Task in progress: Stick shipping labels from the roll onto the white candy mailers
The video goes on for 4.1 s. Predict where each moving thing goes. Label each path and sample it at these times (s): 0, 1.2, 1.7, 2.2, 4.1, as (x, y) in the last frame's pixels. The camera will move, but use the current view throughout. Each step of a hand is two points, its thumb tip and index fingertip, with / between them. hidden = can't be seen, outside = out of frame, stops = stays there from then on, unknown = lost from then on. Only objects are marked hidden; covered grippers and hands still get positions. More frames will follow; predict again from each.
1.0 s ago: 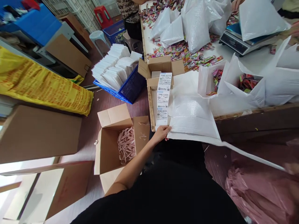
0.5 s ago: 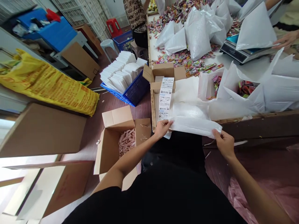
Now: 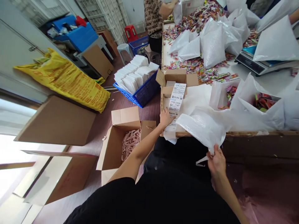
strip of shipping labels: (175, 105) (176, 111) (170, 111) (166, 105) (175, 109)
white bubble mailer: (224, 95) (224, 95) (224, 95) (224, 95) (205, 129)
single shipping label: hidden (179, 130) (178, 142) (219, 130) hidden
left hand: (174, 115)/(167, 108) (173, 137)/(176, 139) (170, 129)/(178, 128) (164, 127)/(169, 125) (204, 154)/(202, 156)

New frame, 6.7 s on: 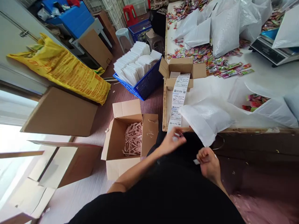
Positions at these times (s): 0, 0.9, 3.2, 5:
strip of shipping labels: (178, 101) (173, 106) (180, 103) (180, 103)
white bubble mailer: (259, 105) (259, 105) (256, 103) (208, 127)
left hand: (185, 135)/(183, 132) (170, 120)/(172, 122) (228, 99)/(226, 104) (180, 124)/(186, 121)
right hand: (204, 145)/(204, 154) (170, 138)/(170, 134) outside (246, 147)/(251, 142)

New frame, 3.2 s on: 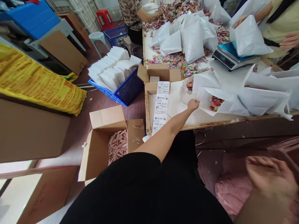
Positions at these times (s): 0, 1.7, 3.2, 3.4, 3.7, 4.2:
white bubble mailer: (221, 102) (186, 127) (180, 116) stops
thin adhesive liner strip: hidden (232, 148) (157, 144) hidden hidden hidden
left hand: (201, 100)/(200, 105) (162, 127)/(167, 124) (158, 147)/(161, 143) unknown
right hand: (270, 153)/(259, 150) (217, 140)/(220, 135) (158, 128)/(160, 134) (157, 125)/(161, 120) (157, 126)/(159, 118) (163, 134)/(161, 135)

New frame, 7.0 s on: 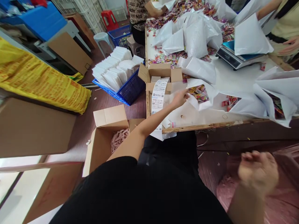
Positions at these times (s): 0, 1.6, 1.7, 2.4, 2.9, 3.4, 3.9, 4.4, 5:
strip of shipping labels: (157, 105) (157, 105) (157, 105) (157, 105) (157, 105) (153, 109) (159, 110) (147, 110) (163, 108)
white bubble mailer: (201, 94) (181, 128) (181, 128) (181, 126) (182, 124) (182, 124) (182, 124) (182, 124) (191, 120)
thin adhesive liner strip: hidden hidden (235, 150) (203, 146) (175, 157) (126, 140) (136, 139) stops
single shipping label: hidden hidden hidden hidden hidden (155, 129) (160, 132) (200, 135) (185, 129)
left hand: (186, 98)/(189, 96) (156, 135)/(159, 125) (159, 134)/(164, 126) (157, 122)/(155, 118) (175, 159)/(174, 150) (130, 141)/(128, 139) (157, 143)/(160, 144) (147, 127)/(150, 126) (181, 120)/(176, 112)

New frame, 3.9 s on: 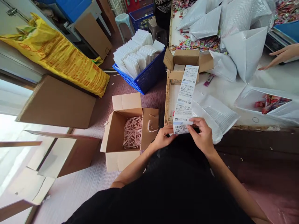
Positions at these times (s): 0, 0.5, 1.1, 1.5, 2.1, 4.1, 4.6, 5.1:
strip of shipping labels: (185, 98) (166, 98) (184, 98) stops
white bubble mailer: (215, 115) (215, 115) (215, 115) (227, 119) hidden hidden hidden hidden
white bubble mailer: (267, 106) (267, 106) (267, 106) (267, 106) (267, 106) (216, 123) (215, 120) (222, 114)
thin adhesive liner strip: hidden hidden hidden hidden hidden (274, 144) (235, 153) (197, 154)
single shipping label: (182, 123) (241, 131) (206, 123) (221, 120) hidden hidden hidden hidden
left hand: (178, 132)/(180, 134) (165, 116)/(168, 115) (204, 113)/(198, 104) (208, 113)/(205, 109) (203, 119)/(199, 112) (196, 130)/(204, 131) (193, 116)/(190, 114) (214, 127)/(221, 108)
right hand: (187, 127)/(189, 121) (249, 121)/(249, 123) (208, 119)/(222, 112) (234, 121)/(249, 118) (268, 116)/(270, 109) (238, 140)/(232, 136) (234, 133)/(231, 137) (203, 135)/(202, 135)

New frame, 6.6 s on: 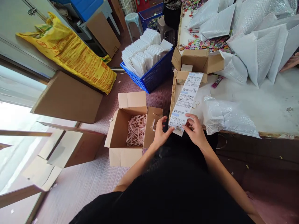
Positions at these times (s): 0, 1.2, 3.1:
strip of shipping labels: (185, 101) hidden (182, 96)
white bubble mailer: (233, 67) (233, 67) (229, 61)
single shipping label: (178, 120) (210, 110) hidden
right hand: (182, 125)/(184, 115) (206, 113)/(211, 103) (222, 78)/(222, 71)

